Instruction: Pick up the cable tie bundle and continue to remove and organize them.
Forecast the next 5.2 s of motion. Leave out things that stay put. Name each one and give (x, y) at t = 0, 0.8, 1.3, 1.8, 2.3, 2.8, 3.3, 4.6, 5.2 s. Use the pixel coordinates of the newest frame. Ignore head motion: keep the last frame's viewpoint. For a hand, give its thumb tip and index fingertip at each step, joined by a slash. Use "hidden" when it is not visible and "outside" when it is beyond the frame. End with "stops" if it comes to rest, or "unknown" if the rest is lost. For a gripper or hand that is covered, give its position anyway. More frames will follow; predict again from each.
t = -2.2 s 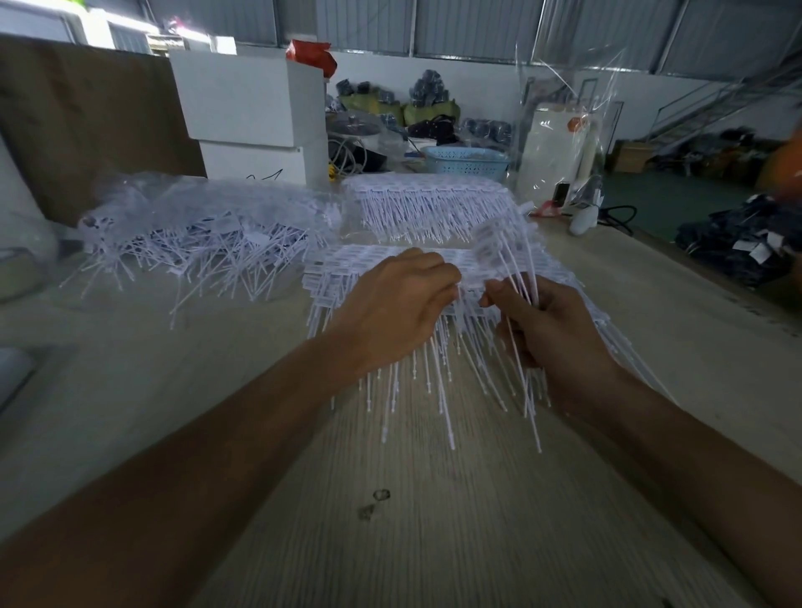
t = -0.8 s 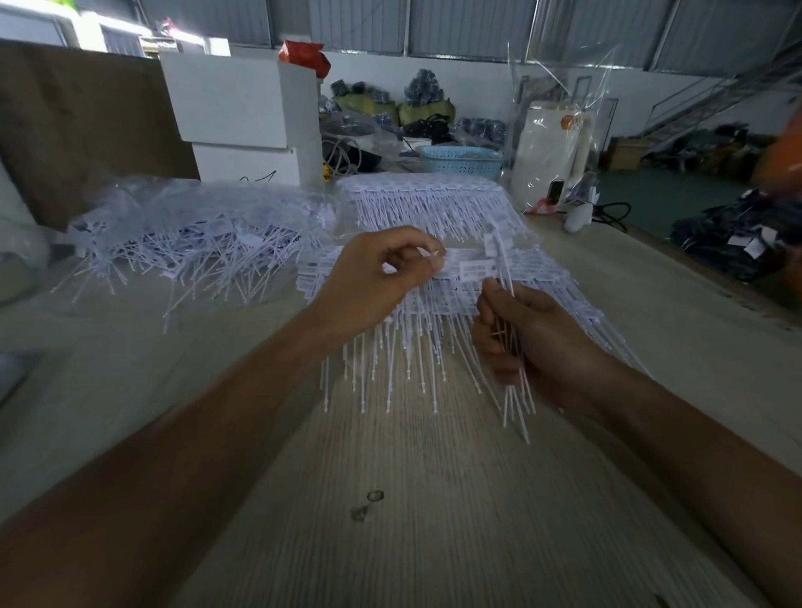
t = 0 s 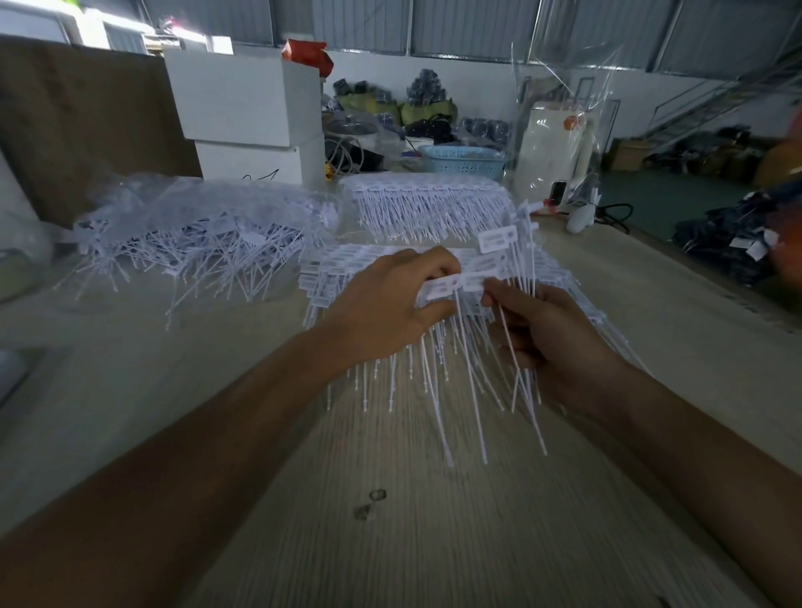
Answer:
bunch of white cable ties: (516, 278) (514, 276) (517, 276) (518, 275) (503, 278) (500, 283) (504, 277) (514, 277) (530, 274)
left hand: (454, 305)/(455, 275) (455, 287)/(454, 266) (457, 284)/(450, 294) (457, 266)/(458, 287) (444, 251)/(441, 255) (449, 264)/(435, 275) (451, 272)/(430, 273) (431, 298)/(466, 263) (465, 293)/(455, 299)
right hand: (488, 279)/(487, 305) (486, 281)/(470, 306) (489, 279)/(483, 306) (491, 276)/(488, 307) (483, 284)/(475, 315) (474, 290)/(489, 330) (487, 281)/(480, 313) (481, 294)/(494, 307) (492, 285)/(494, 306)

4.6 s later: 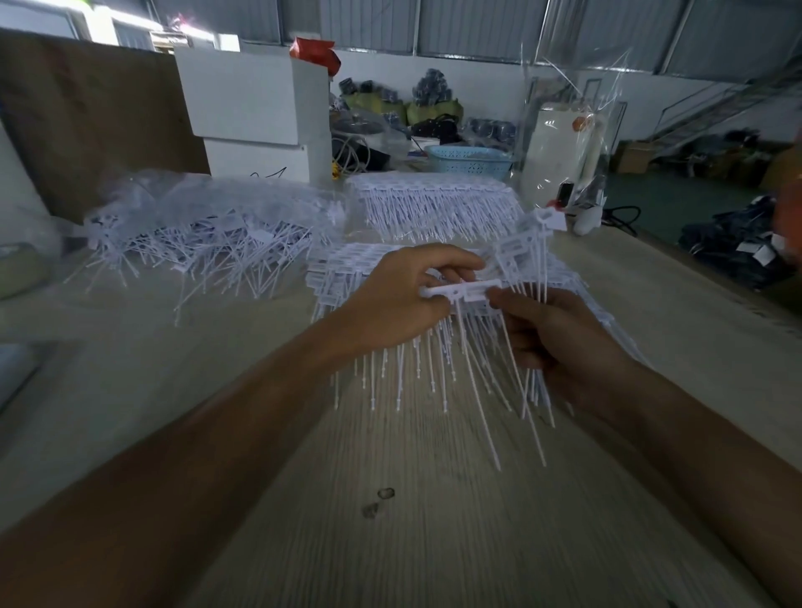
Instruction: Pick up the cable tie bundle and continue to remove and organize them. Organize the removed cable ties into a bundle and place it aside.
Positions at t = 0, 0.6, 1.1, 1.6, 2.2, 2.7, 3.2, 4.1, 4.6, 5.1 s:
bunch of white cable ties: (524, 278) (540, 275) (539, 271) (532, 274) (520, 274) (496, 289) (453, 306) hidden hidden hidden
clear plastic bag of cable ties: (215, 227) (215, 227) (215, 227) (215, 227) (215, 227) (215, 227) (203, 223) (153, 202) (160, 201) (166, 200)
left hand: (440, 299)/(476, 263) (474, 294)/(464, 300) (447, 243)/(458, 280) (464, 276)/(475, 261) (444, 266)/(454, 251) (410, 232)/(418, 238) (149, 261)/(76, 178) (81, 173)/(101, 197) unknown
right hand: (490, 295)/(503, 308) (502, 286)/(504, 307) (505, 273)/(499, 299) (502, 277)/(497, 304) (495, 277)/(498, 308) (487, 291)/(488, 326) (444, 322)/(431, 347) (222, 211)/(230, 210) unknown

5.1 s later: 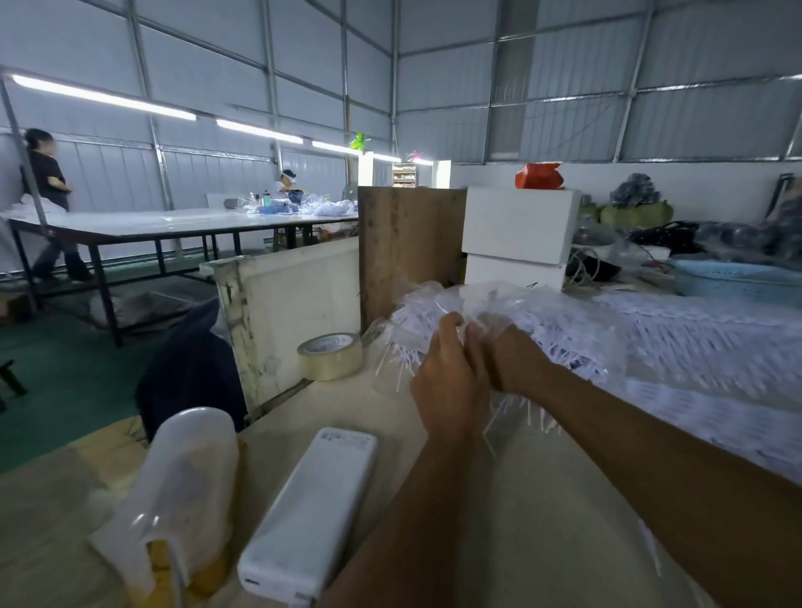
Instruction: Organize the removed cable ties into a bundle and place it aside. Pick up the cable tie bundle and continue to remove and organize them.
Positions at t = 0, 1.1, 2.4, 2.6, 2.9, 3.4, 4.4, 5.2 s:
long strip of white cable ties: hidden hidden outside outside outside outside outside (797, 481)
clear plastic bag of cable ties: (501, 328) (574, 356) stops
left hand: (468, 330)/(460, 319) (565, 355)/(572, 344) (759, 403)/(766, 400) outside outside outside (795, 334)/outside (696, 400)/(693, 414)
right hand: (475, 351)/(472, 326) (672, 496)/(635, 462) outside outside outside outside outside outside

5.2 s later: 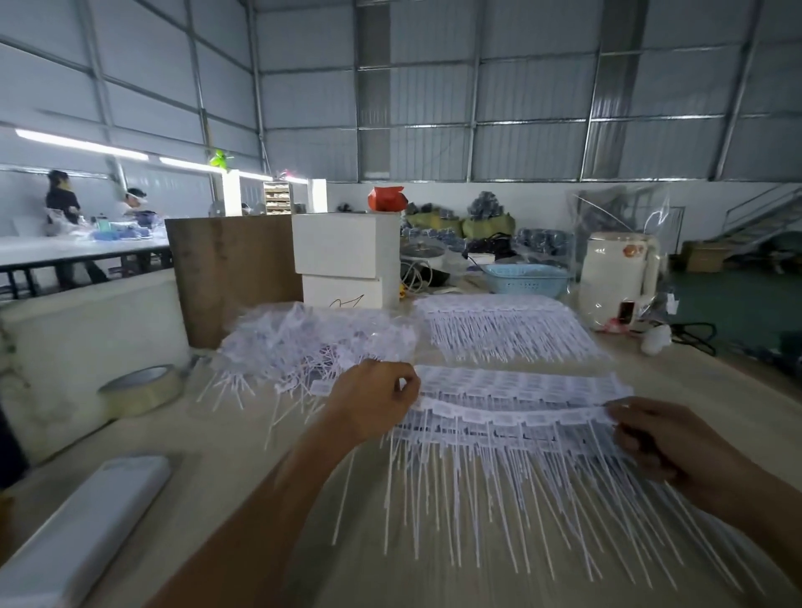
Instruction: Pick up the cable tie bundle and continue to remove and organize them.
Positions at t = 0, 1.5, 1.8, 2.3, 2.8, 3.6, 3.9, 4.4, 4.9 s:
long strip of white cable ties: (470, 416) (420, 461) (417, 465) (420, 460) (427, 460) (425, 456) (419, 458) (418, 464) (417, 454)
left hand: (412, 374)/(417, 384) (510, 440)/(528, 460) (529, 438)/(534, 434) (533, 437)/(539, 432) (551, 456)/(561, 439) (550, 445)/(554, 431) (520, 446)/(531, 428) (522, 440)/(528, 433) (520, 437)/(530, 424)
right hand: (612, 412)/(604, 420) (557, 430)/(558, 455) (563, 426)/(563, 399) (569, 434)/(570, 473) (616, 403)/(633, 438) (554, 430)/(565, 469) (546, 431)/(554, 470) (553, 421)/(562, 463) (544, 427)/(565, 474)

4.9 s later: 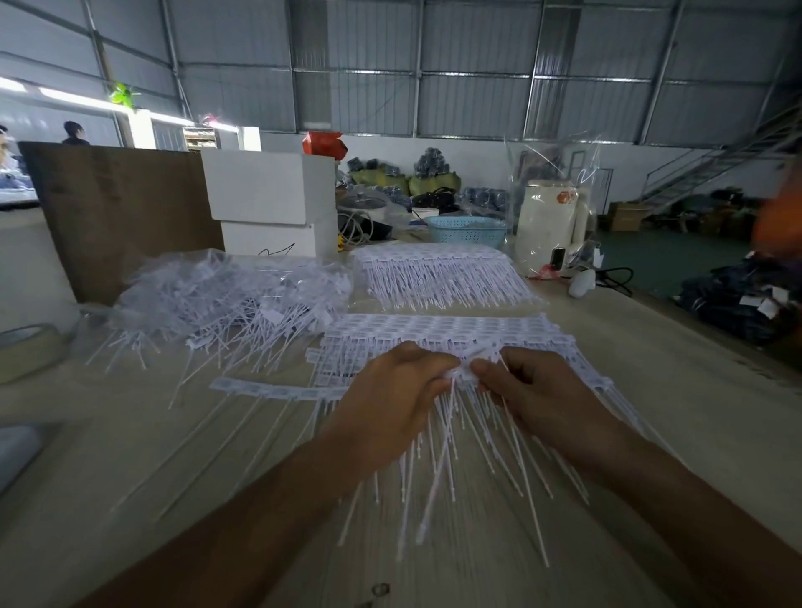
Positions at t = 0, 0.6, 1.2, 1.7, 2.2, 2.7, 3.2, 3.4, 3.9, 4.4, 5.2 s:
long strip of white cable ties: (341, 395) (328, 411) (338, 386) (338, 413) (353, 400) (329, 402) (325, 412) (326, 420) (320, 419) (332, 403) (337, 403)
left hand: (448, 370)/(459, 357) (443, 365)/(456, 349) (423, 387)/(463, 362) (467, 393)/(457, 369) (445, 394)/(450, 362) (443, 374)/(444, 373) (436, 375)/(440, 391) (446, 373)/(454, 365) (435, 366)/(451, 354) (450, 386)/(446, 369) (444, 390)/(443, 352)
right hand: (472, 357)/(490, 400) (475, 354)/(498, 392) (484, 357)/(502, 412) (478, 357)/(479, 390) (481, 352)/(474, 387) (467, 362)/(469, 399) (463, 370)/(487, 398) (472, 357)/(473, 390) (469, 365)/(489, 408) (478, 355)/(472, 390) (471, 357)/(469, 388)

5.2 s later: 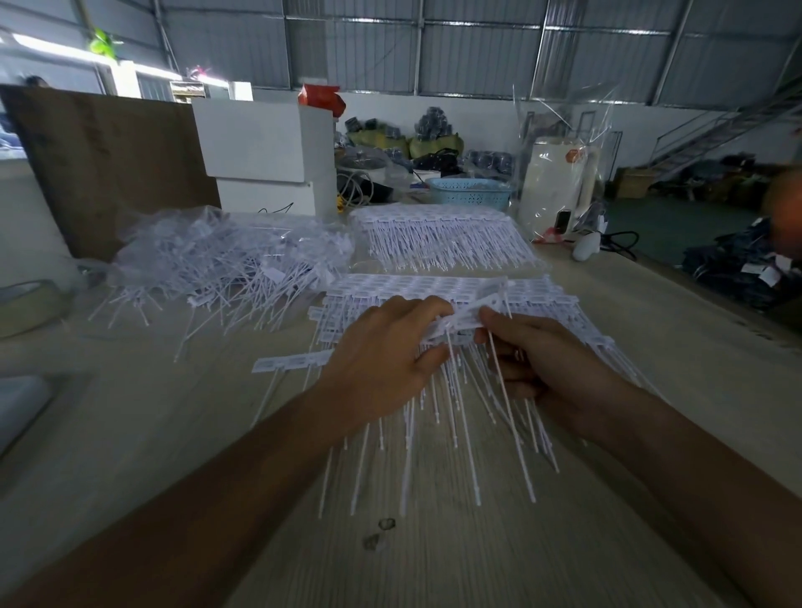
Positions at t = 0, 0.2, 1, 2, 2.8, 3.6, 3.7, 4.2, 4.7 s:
long strip of white cable ties: (345, 355) (340, 356) (331, 371) (326, 367) (414, 341) (413, 332) (412, 332) (401, 348) (404, 347)
left hand: (452, 343)/(450, 307) (454, 329)/(447, 315) (451, 327)/(454, 323) (443, 313)/(450, 322) (468, 347)/(447, 314) (446, 335)/(453, 309) (445, 330)/(452, 306) (441, 328)/(448, 333) (449, 328)/(459, 314)
right hand: (480, 310)/(477, 341) (476, 311)/(476, 346) (470, 324)/(484, 349) (490, 302)/(499, 350) (485, 292)/(467, 339) (478, 313)/(476, 349) (476, 315)/(479, 350) (472, 321)/(484, 350) (473, 317)/(493, 349)

